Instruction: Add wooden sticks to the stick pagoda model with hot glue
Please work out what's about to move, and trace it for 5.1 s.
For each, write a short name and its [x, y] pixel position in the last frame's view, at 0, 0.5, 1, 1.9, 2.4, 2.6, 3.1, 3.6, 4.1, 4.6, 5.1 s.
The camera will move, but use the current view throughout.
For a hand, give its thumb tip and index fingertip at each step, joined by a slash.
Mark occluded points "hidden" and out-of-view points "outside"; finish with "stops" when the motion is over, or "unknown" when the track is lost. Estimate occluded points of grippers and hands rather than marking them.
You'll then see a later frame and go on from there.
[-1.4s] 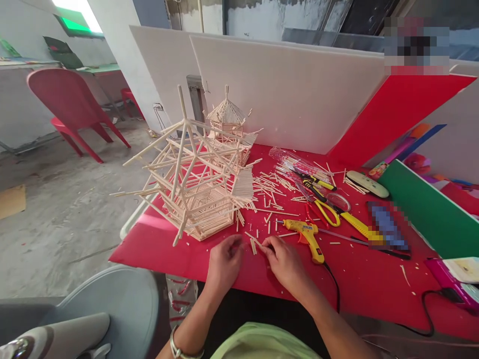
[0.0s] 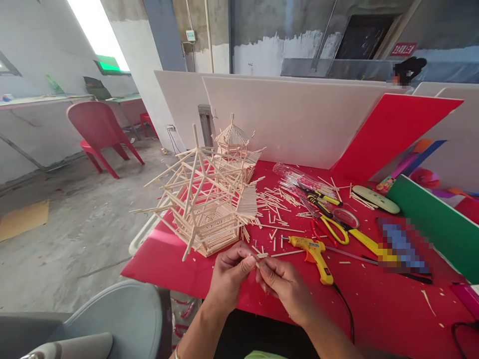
short wooden stick: [260, 256] [252, 252] [251, 245] [245, 245] [254, 240] [256, 243] [255, 242] [255, 244] [254, 241] [251, 245] [249, 242]
left hand: [256, 257]/[254, 264] [247, 250]/[250, 254] [248, 247]/[250, 245] [245, 244]/[243, 245] [249, 241]/[250, 238] [251, 240]/[252, 244] [252, 242]/[251, 247] [252, 245]/[254, 244] [252, 245]/[252, 248] [255, 249]/[254, 255] [251, 247]/[250, 256]
right hand: [258, 264]/[259, 283] [259, 250]/[256, 264] [262, 247]/[255, 249] [251, 251]/[246, 254] [262, 245]/[255, 241] [267, 244]/[257, 239] [259, 245]/[254, 244] [263, 244]/[254, 240] [261, 243]/[252, 242] [253, 244]/[251, 250] [255, 244]/[248, 246]

